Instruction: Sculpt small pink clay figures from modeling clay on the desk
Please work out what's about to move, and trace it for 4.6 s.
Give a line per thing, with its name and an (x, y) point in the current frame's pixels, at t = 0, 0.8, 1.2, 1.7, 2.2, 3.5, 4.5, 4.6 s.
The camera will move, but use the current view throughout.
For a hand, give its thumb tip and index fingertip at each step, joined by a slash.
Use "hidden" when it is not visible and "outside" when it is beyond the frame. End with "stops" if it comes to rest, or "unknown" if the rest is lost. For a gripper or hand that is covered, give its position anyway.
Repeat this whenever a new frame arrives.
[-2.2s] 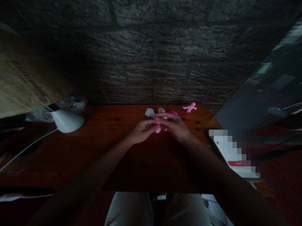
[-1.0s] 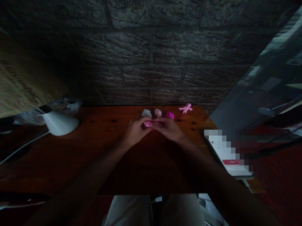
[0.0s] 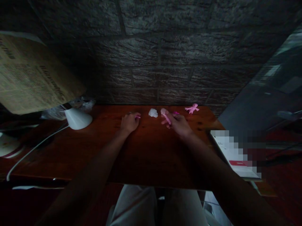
small elongated pink clay piece: (167, 119) (159, 122) (159, 124) (159, 123) (160, 122) (157, 124) (158, 125) (158, 123)
left hand: (137, 118)/(141, 116) (162, 127)/(162, 115) (162, 128)/(164, 120) (159, 128)/(164, 121) (159, 127)/(162, 120) (158, 126)/(162, 120) (164, 129)/(165, 121) (163, 128)/(164, 121)
right hand: (163, 109)/(161, 118) (158, 116)/(155, 119) (156, 122)/(153, 123) (154, 125)/(152, 126) (156, 119)/(153, 123) (154, 123)/(155, 123) stops

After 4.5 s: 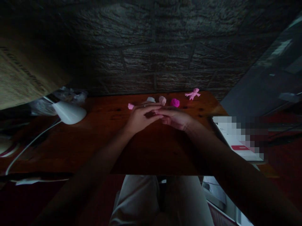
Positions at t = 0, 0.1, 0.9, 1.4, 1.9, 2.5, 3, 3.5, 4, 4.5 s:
small elongated pink clay piece: (156, 112) (155, 110) (155, 110) (160, 108) (157, 110) (155, 107) (154, 112) (157, 110) (156, 106) (156, 113)
left hand: (162, 116)/(163, 107) (161, 114)/(162, 108) (160, 114)/(162, 109) (159, 113)/(162, 109) (163, 116)/(156, 108) (158, 110)/(160, 105) (157, 105)/(160, 105) (161, 114)/(160, 106) (159, 111)/(161, 101) (160, 115)/(163, 107)
right hand: (153, 110)/(154, 109) (153, 111)/(154, 110) (153, 106)/(154, 109) (157, 106)/(159, 104) (154, 112)/(152, 102) (154, 108)/(155, 109) (153, 114)/(152, 107) (156, 110)/(155, 98) (153, 109)/(155, 107) (153, 114)/(152, 107)

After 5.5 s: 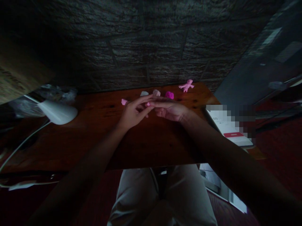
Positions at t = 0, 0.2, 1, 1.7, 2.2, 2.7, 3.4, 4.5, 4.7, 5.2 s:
left hand: (154, 108)/(154, 96) (156, 109)/(155, 98) (154, 108)/(154, 100) (150, 104)/(150, 104) (153, 105)/(152, 95) (153, 105)/(151, 97) (154, 106)/(153, 99) (153, 105)/(155, 105) (149, 101)/(151, 100) (150, 102)/(152, 101)
right hand: (147, 105)/(147, 99) (147, 107)/(148, 99) (147, 100)/(144, 106) (145, 101)/(145, 103) (146, 100)/(147, 100) (146, 102)/(148, 99) (149, 98)/(149, 95) (149, 101)/(148, 102) (150, 102)/(146, 102) (150, 105)/(148, 107)

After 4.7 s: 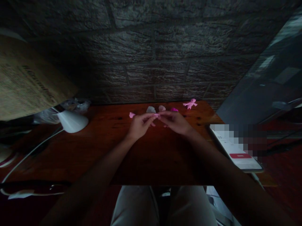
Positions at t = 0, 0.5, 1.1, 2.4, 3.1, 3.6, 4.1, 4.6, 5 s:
small elongated pink clay piece: (157, 116) (158, 119) (157, 119) (158, 121) (159, 124) (159, 123) (159, 123) (158, 121) (159, 118)
left hand: (155, 118)/(157, 116) (157, 119)/(158, 117) (154, 117)/(156, 123) (156, 120)/(159, 121) (158, 127)/(161, 125) (159, 125)/(160, 127) (158, 126)/(159, 125) (159, 125)/(159, 124) (159, 124)/(161, 124)
right hand: (157, 119)/(153, 118) (156, 121)/(154, 122) (153, 124)/(153, 122) (154, 124)/(156, 126) (156, 127)/(157, 129) (159, 126)/(158, 129) (158, 126)/(155, 126) (157, 123)/(156, 122) (156, 120)/(155, 117)

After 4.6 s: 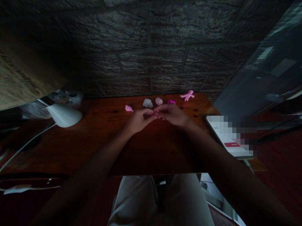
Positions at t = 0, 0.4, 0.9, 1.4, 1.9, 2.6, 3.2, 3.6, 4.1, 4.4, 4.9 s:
left hand: (156, 117)/(157, 116) (156, 116)/(158, 116) (156, 116)/(156, 117) (157, 114)/(158, 117) (158, 116)/(156, 118) (158, 115)/(160, 117) (158, 114)/(160, 114) (158, 113)/(158, 116) (159, 113)/(160, 114) (157, 109)/(159, 112) (157, 109)/(158, 114)
right hand: (154, 115)/(153, 114) (154, 112)/(153, 109) (153, 114)/(153, 110) (154, 109)/(155, 108) (153, 110)/(154, 108) (153, 111)/(153, 107) (154, 107)/(154, 103) (154, 107)/(153, 106) (155, 104)/(153, 108) (154, 106)/(152, 107) (155, 107)/(154, 103)

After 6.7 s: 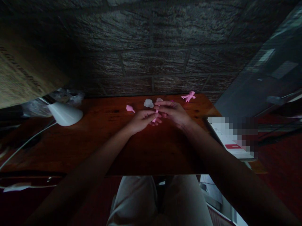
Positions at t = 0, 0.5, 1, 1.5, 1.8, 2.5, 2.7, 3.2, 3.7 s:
left hand: (160, 115)/(162, 118) (160, 114)/(161, 117) (159, 111)/(160, 113) (158, 110)/(159, 113) (159, 113)/(160, 114) (161, 115)/(161, 117) stops

